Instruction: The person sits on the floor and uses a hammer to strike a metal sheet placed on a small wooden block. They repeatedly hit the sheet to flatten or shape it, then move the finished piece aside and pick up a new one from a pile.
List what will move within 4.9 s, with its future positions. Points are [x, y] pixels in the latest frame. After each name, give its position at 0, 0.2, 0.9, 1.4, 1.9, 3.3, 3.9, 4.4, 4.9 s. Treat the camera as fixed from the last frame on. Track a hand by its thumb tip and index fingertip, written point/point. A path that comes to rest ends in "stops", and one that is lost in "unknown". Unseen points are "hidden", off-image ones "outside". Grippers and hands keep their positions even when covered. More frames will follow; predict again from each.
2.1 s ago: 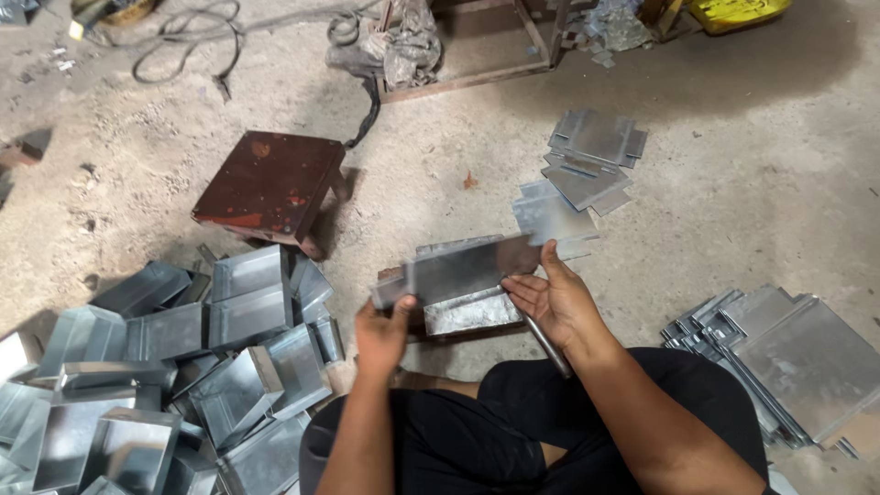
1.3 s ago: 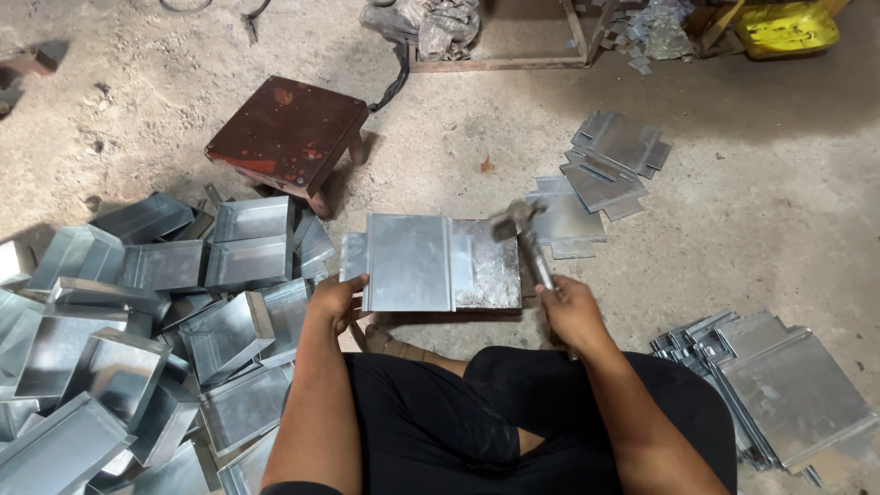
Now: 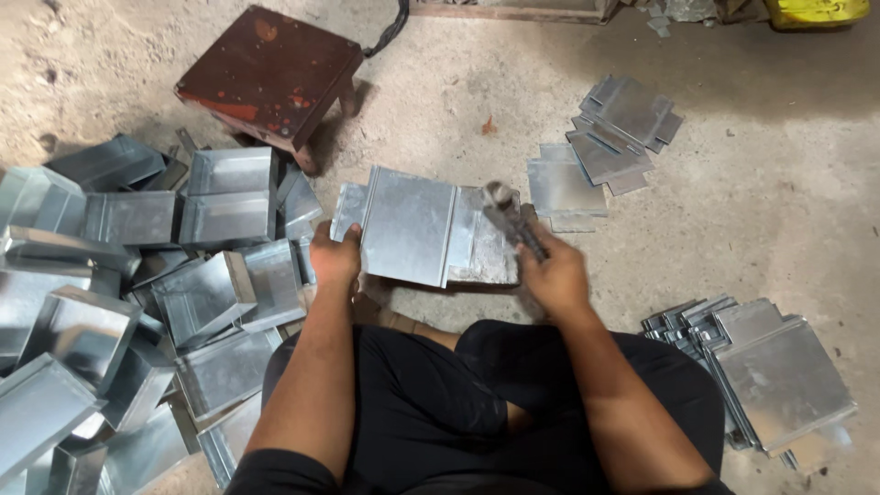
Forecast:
ball-peen hammer: [520, 230] [633, 184] [630, 206] [658, 207] [601, 188] [525, 239] [506, 239] [569, 239] [645, 236]
left hand: [356, 225]/[339, 219] [359, 225]/[345, 222] [356, 222]/[340, 219] [354, 222]/[337, 220] [354, 219]/[340, 215] [337, 221]/[326, 216] stops
right hand: [522, 249]/[530, 224] [595, 223]/[613, 189] [586, 232]/[604, 201] [609, 251]/[619, 223] [580, 229]/[587, 209] [520, 246]/[531, 223] [505, 247]/[513, 227] [545, 251]/[554, 227] [581, 256]/[588, 225]

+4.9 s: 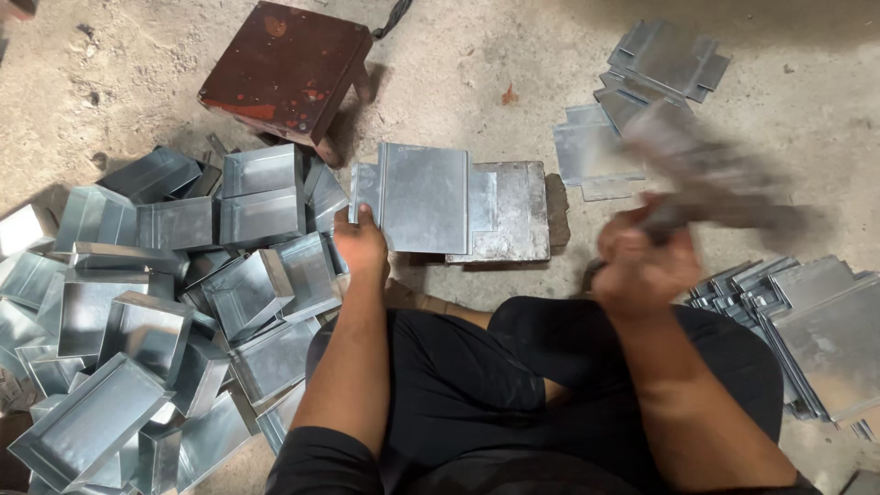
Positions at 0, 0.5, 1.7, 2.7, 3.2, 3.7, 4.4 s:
notched metal sheet: [424, 199] [426, 195] [421, 195] [419, 195] [443, 206] [469, 228] [473, 227]
ball-peen hammer: [687, 201] [697, 182] [634, 203] [525, 229] [569, 212] [842, 206] [870, 272]
left hand: [364, 205]/[359, 205] [364, 203]/[361, 206] [356, 205]/[355, 201] [356, 207]/[355, 207] [404, 217]/[381, 212] [433, 225]/[404, 219] [435, 222]/[406, 217]
right hand: [611, 230]/[618, 195] [644, 230]/[653, 191] [598, 234]/[606, 209] [534, 254]/[536, 235] [571, 235]/[577, 223] outside [728, 254]/[794, 214]

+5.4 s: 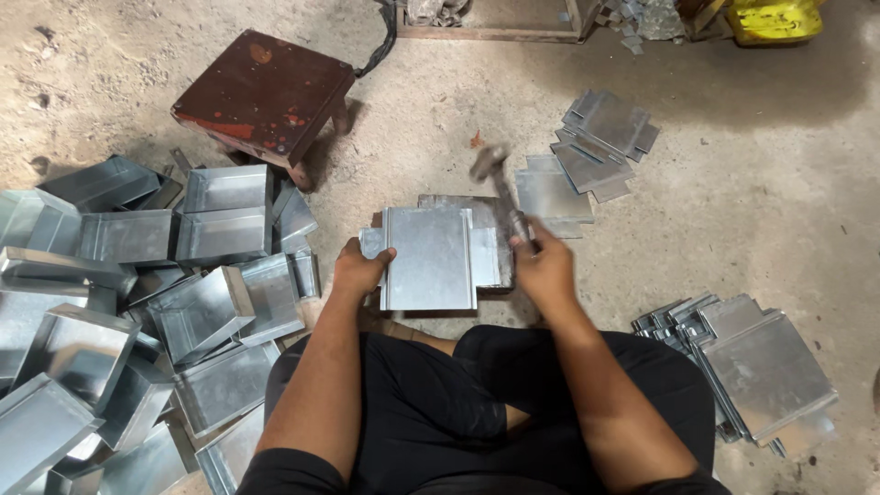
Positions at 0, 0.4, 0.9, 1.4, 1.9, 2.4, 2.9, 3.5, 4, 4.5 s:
notched metal sheet: [429, 258] [433, 260] [434, 260] [433, 259] [434, 253] [435, 255] [435, 253] [432, 242] stops
ball-peen hammer: [507, 203] [698, 239] [740, 155] [551, 177] [502, 240] [661, 257] [823, 237] [701, 150] [525, 219] [512, 256]
right hand: [517, 240]/[527, 219] [598, 246]/[621, 217] [629, 234]/[649, 195] [556, 233]/[569, 206] [520, 268]/[524, 247] [591, 272]/[595, 240] [743, 251]/[788, 207] [630, 230]/[651, 203] [535, 254]/[548, 231] [536, 273]/[549, 250]

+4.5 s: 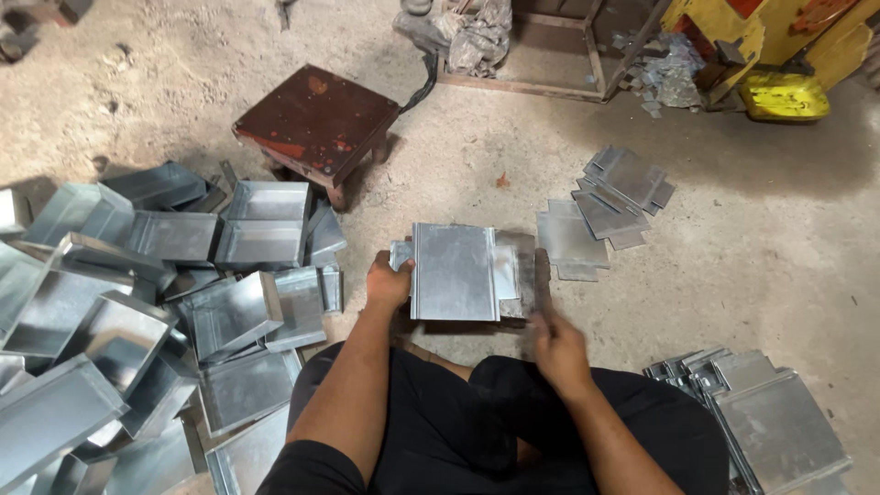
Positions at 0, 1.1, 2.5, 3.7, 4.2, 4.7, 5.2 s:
notched metal sheet: [454, 272] [449, 271] [441, 265] [435, 263] [435, 267] [434, 264] [430, 259]
ball-peen hammer: [528, 289] [815, 310] [741, 342] [798, 286] [554, 258] [506, 306] [710, 354]
left hand: [409, 262]/[390, 258] [400, 258]/[387, 256] [390, 257]/[378, 256] [382, 255]/[372, 255] [393, 256]/[370, 252] stops
right hand: [550, 307]/[564, 287] [750, 300]/[786, 268] [615, 322]/[635, 293] [784, 288]/[783, 263] [550, 300]/[560, 291] [519, 326]/[524, 321] [609, 326]/[600, 315]

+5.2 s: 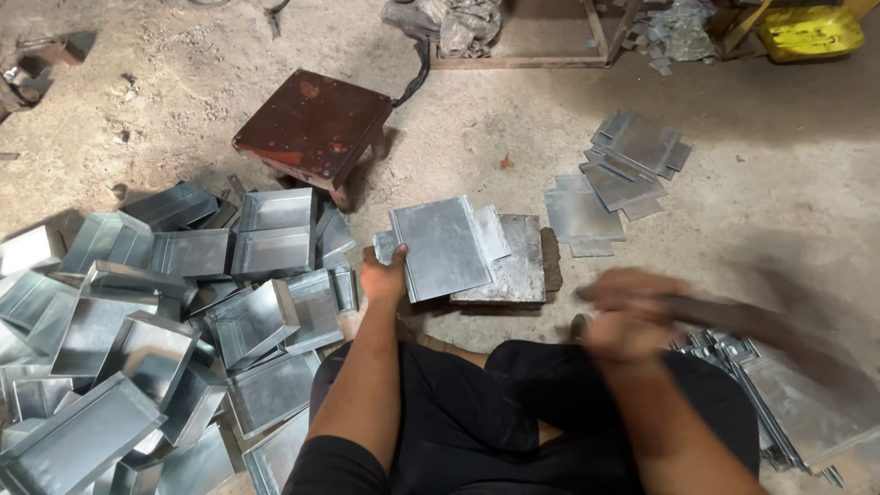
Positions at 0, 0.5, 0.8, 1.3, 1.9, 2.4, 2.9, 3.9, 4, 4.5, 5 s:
notched metal sheet: [441, 247] [439, 245] [439, 246] [440, 249] [439, 245] [439, 244] [435, 243] [444, 252] [443, 255] [446, 265] [458, 277]
ball-peen hammer: [722, 316] [772, 249] [512, 287] [766, 357] [775, 326] [614, 232] [526, 278] [530, 256] [522, 268] [554, 252] [522, 251]
left hand: [403, 249]/[376, 250] [404, 248]/[375, 251] [406, 246]/[374, 249] [403, 248]/[373, 250] [402, 243]/[371, 247] [399, 243]/[370, 244] [397, 247]/[369, 250] [400, 248]/[377, 250] [400, 247]/[375, 247] [402, 261]/[385, 259] [412, 265]/[395, 264]
right hand: [613, 298]/[606, 287] [662, 282]/[661, 263] [530, 304]/[539, 301] [667, 334]/[645, 306] [720, 338]/[677, 308] [606, 284]/[596, 297] [539, 321]/[546, 324] [533, 293]/[538, 303] [527, 293]/[533, 303] [575, 277]/[566, 297] [543, 271]/[541, 282]

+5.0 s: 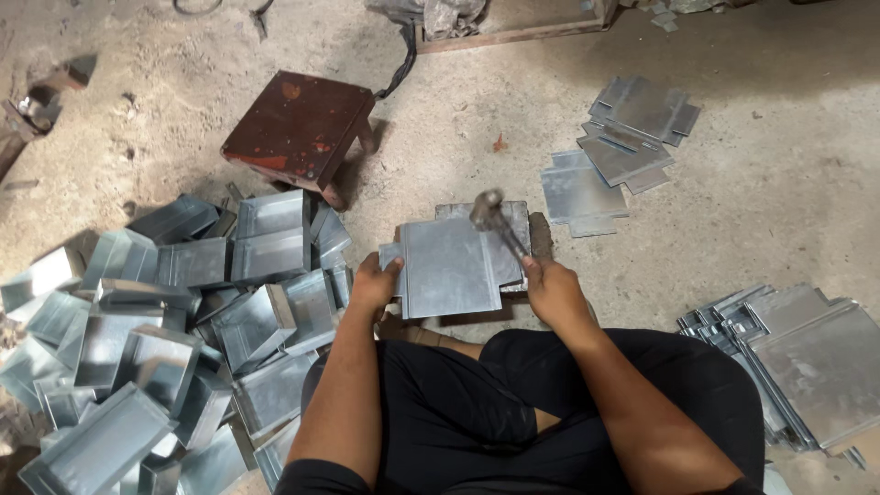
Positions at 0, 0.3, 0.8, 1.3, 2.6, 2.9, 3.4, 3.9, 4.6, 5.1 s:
notched metal sheet: [450, 268] [443, 266] [444, 237] [461, 252] [463, 263] stops
ball-peen hammer: [507, 238] [501, 232] [591, 203] [604, 211] [777, 201] [743, 255] [768, 200] [599, 186] [643, 170] [527, 235]
left hand: [401, 260]/[386, 260] [396, 258]/[387, 258] [394, 263]/[392, 250] [395, 264]/[379, 249] [441, 269]/[396, 251] [440, 270]/[393, 250] [435, 265]/[364, 246] [431, 265]/[368, 251] [432, 265]/[374, 250] [427, 255]/[380, 245]
right hand: [530, 258]/[530, 268] [523, 250]/[526, 253] [581, 227]/[572, 249] [591, 231]/[584, 256] [777, 232]/[730, 230] [652, 252]/[639, 238] [699, 225]/[673, 208] [584, 233]/[581, 231] [613, 212]/[614, 226] [536, 262]/[553, 259]

